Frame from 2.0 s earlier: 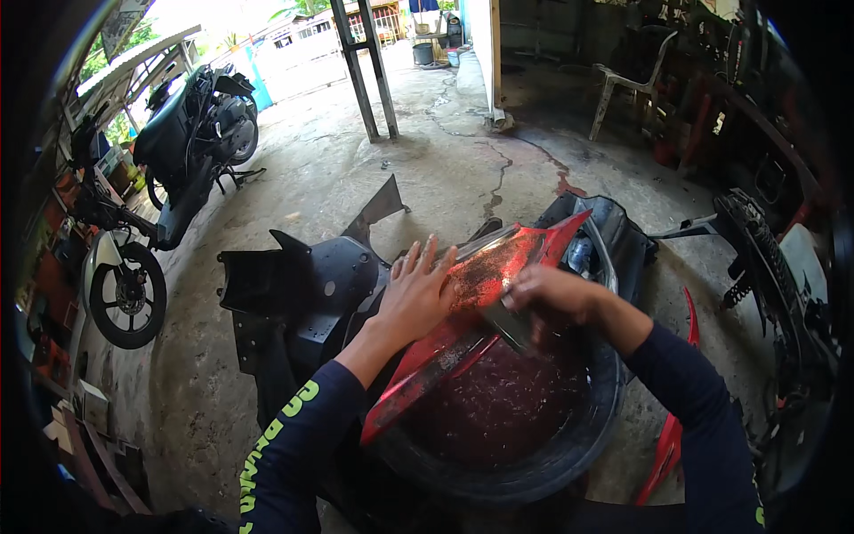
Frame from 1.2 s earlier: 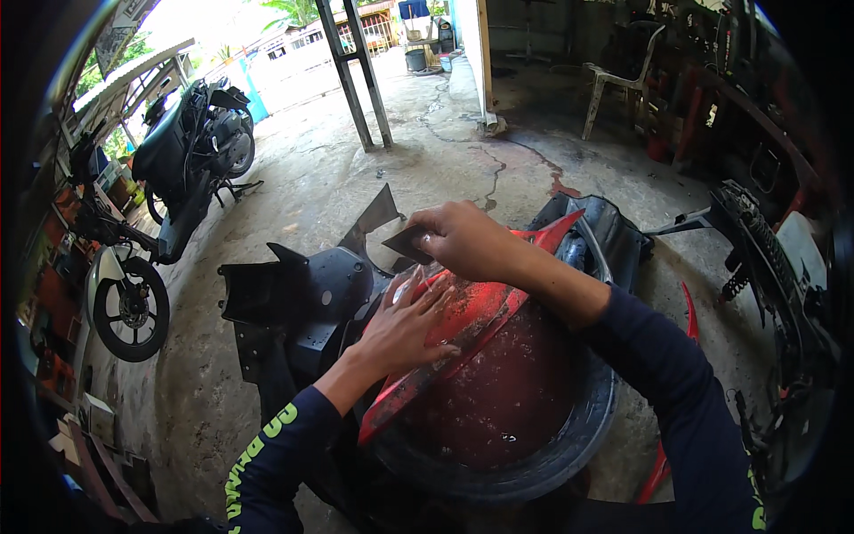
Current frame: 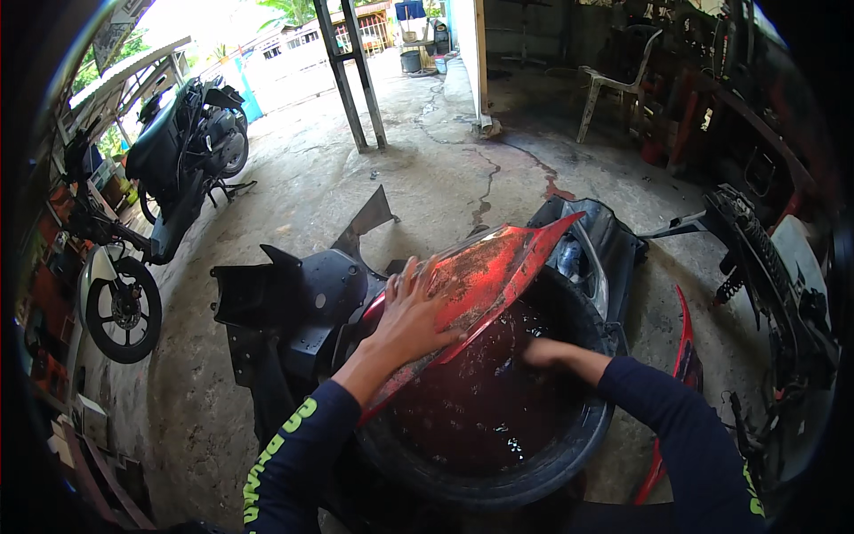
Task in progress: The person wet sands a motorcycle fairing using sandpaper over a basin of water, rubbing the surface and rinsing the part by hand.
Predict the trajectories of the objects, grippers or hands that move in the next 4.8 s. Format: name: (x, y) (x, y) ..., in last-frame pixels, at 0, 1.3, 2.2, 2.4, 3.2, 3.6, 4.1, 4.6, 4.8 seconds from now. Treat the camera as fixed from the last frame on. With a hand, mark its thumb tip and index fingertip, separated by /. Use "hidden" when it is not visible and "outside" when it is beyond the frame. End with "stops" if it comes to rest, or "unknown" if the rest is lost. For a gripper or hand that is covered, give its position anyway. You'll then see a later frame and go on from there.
dark piece of sandpaper: hidden (499, 266) (472, 310) (446, 338) (513, 254) (464, 307) (503, 271) (452, 335) (478, 294)
left hand: (463, 334)/(448, 276) (450, 392)/(411, 327) (453, 397)/(413, 331) (454, 392)/(413, 330) (461, 399)/(422, 336) (451, 397)/(411, 335) stops
right hand: (509, 359)/(509, 360) (493, 278)/(491, 258) (477, 318)/(470, 303) (454, 349)/(448, 326) (505, 275)/(502, 265) (472, 318)/(463, 295) (506, 274)/(497, 255) (473, 348)/(457, 332) (486, 318)/(476, 300)

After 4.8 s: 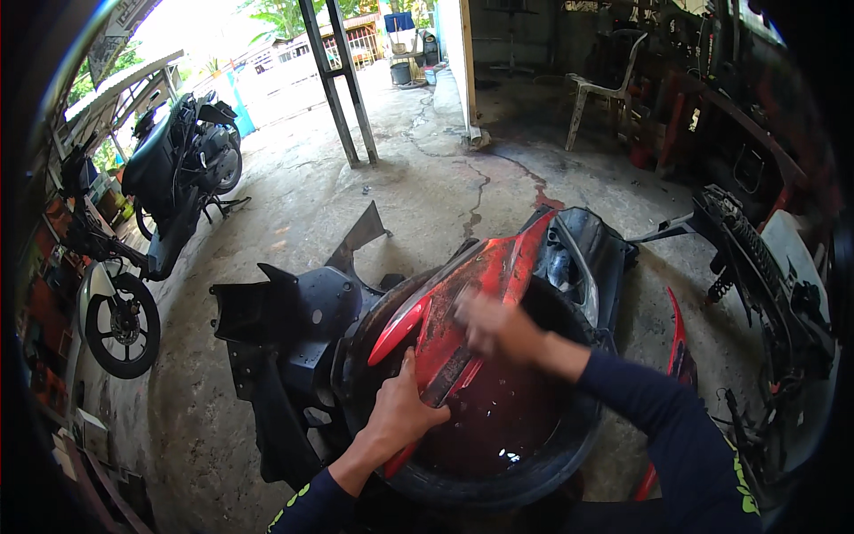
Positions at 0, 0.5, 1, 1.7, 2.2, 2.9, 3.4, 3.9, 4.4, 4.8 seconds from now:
dark piece of sandpaper: (464, 307) (488, 290) (442, 356) (463, 292) (435, 337) (488, 308) (446, 352) (475, 332) (476, 333) (452, 358)
left hand: (445, 405)/(402, 344) (439, 413)/(400, 351) (444, 412)/(403, 353) (448, 414)/(409, 353) (448, 420)/(409, 361) (440, 425)/(404, 361) (440, 420)/(404, 355) (441, 422)/(405, 358) (443, 431)/(445, 389) (444, 420)/(455, 366)
right hand: (474, 330)/(463, 314) (492, 310)/(482, 292) (463, 365)/(448, 349) (467, 302)/(462, 289) (453, 339)/(440, 326) (498, 316)/(489, 298) (462, 361)/(454, 346) (490, 333)/(476, 323) (497, 336)/(480, 315) (459, 383)/(440, 369)

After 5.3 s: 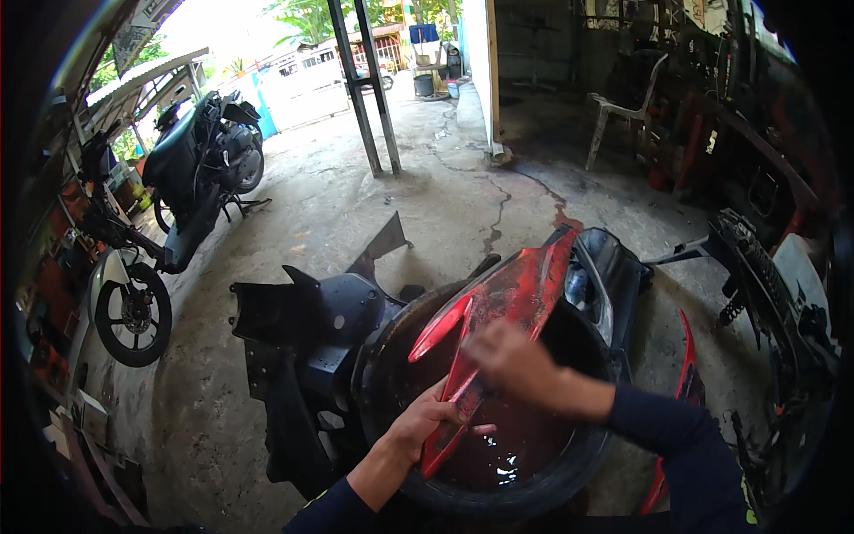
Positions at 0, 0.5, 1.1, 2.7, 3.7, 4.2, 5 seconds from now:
red motorcycle fairing with worn paint: (498, 312) (490, 316) (499, 313) (499, 326) (513, 316) stops
dark piece of sandpaper: (475, 346) (499, 322) (478, 365) (503, 312) (477, 364) (486, 364) (487, 353)
left hand: (465, 414)/(480, 365) (460, 414)/(485, 360) (461, 416)/(485, 355) (467, 435)/(487, 379) (473, 432)/(492, 386) (477, 427)/(494, 373) (472, 424)/(488, 373)
right hand: (483, 358)/(475, 343) (496, 348)/(481, 331) (497, 377)/(477, 359) (508, 325)/(500, 307) (494, 382)/(478, 360) (501, 379)/(487, 356) (494, 375)/(478, 353)

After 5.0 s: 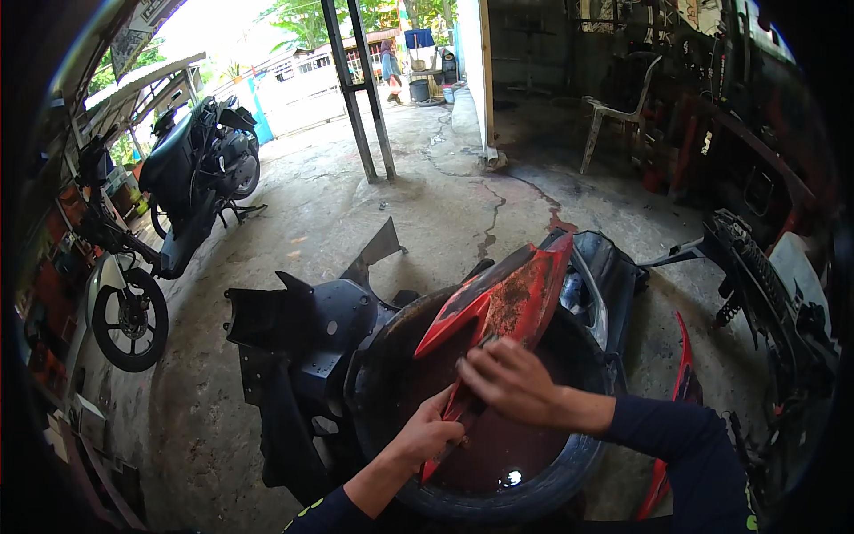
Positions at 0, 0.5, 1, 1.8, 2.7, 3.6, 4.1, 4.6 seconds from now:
right hand: (482, 380)/(466, 358) (482, 375)/(464, 356) (488, 363)/(475, 343) (484, 356)/(469, 334) (479, 381)/(459, 363) (481, 360)/(463, 340) (487, 361)/(471, 341) (491, 362)/(474, 339)

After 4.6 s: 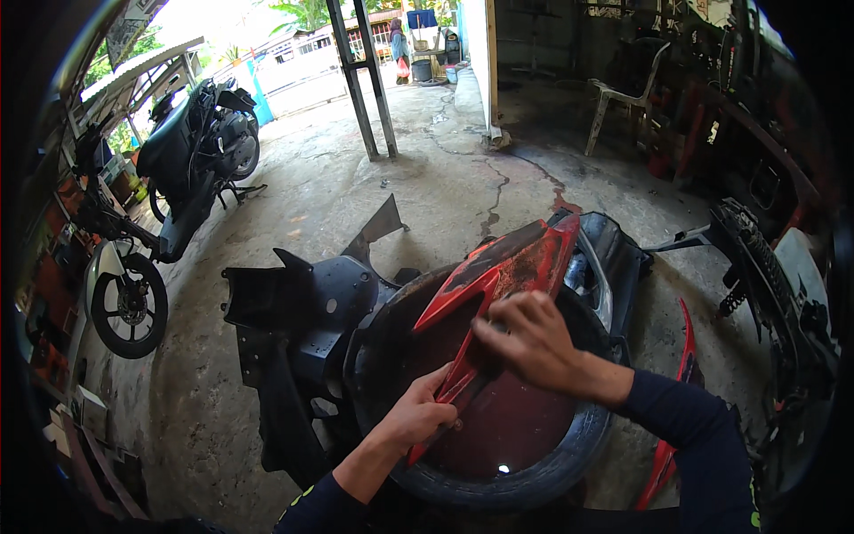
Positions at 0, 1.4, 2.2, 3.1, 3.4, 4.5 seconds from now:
red motorcycle fairing with worn paint: (502, 292) (492, 297) (488, 306) stops
dark piece of sandpaper: (486, 327) (462, 336) (458, 343) (467, 336) (465, 330) (456, 363)
left hand: (453, 415)/(474, 361) (437, 415)/(460, 356) (445, 417)/(466, 368) (447, 425)/(467, 373) (444, 425)/(463, 374) (436, 419)/(457, 366)
right hand: (498, 342)/(481, 317) (471, 355)/(446, 338) (463, 358)/(450, 338) (474, 349)/(459, 330) (473, 347)/(461, 327) (471, 371)/(456, 354)

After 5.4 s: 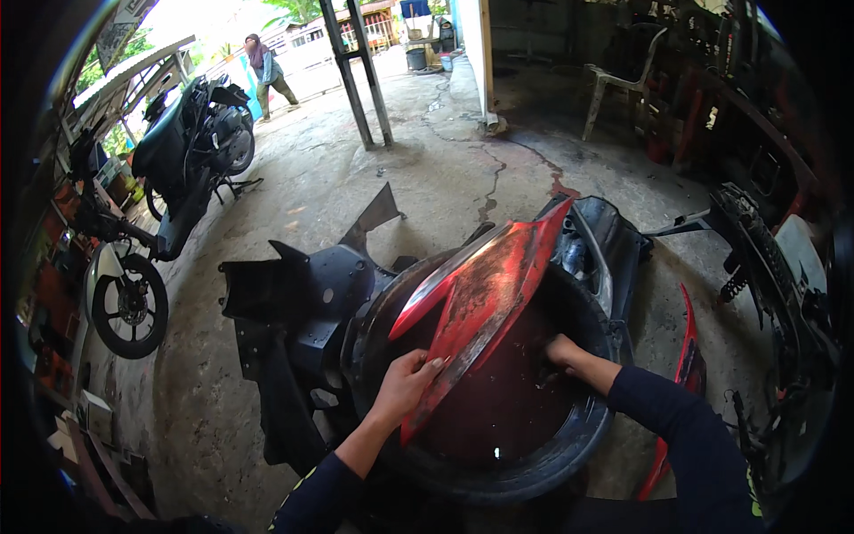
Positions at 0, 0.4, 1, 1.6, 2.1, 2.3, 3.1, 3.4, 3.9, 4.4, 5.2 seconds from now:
red motorcycle fairing with worn paint: (478, 294) (487, 279) (500, 286) (502, 280) (488, 271) (481, 273) (482, 275) (489, 276) (485, 276) stops
dark piece of sandpaper: (484, 316) (494, 302) (477, 348) (481, 348) (472, 360) (465, 356) (462, 349) (455, 359) (464, 356) (476, 336) (475, 334)
left hand: (441, 358)/(442, 362) (463, 339)/(459, 340) (478, 392)/(475, 339) (477, 391)/(472, 340) (480, 386)/(470, 330) (475, 385)/(467, 328) (474, 385)/(464, 326) (475, 381)/(471, 325) (474, 376)/(467, 317) (470, 379)/(463, 315) (471, 380)/(459, 319)
right hand: (537, 345)/(530, 345) (505, 303)/(489, 296) (489, 353)/(474, 341) (494, 362)/(479, 341) (483, 372)/(466, 353) (476, 367)/(460, 346) (478, 366)/(457, 347) (471, 387)/(449, 368) (477, 372)/(459, 347) (487, 352)/(472, 328) (484, 343)/(471, 325)

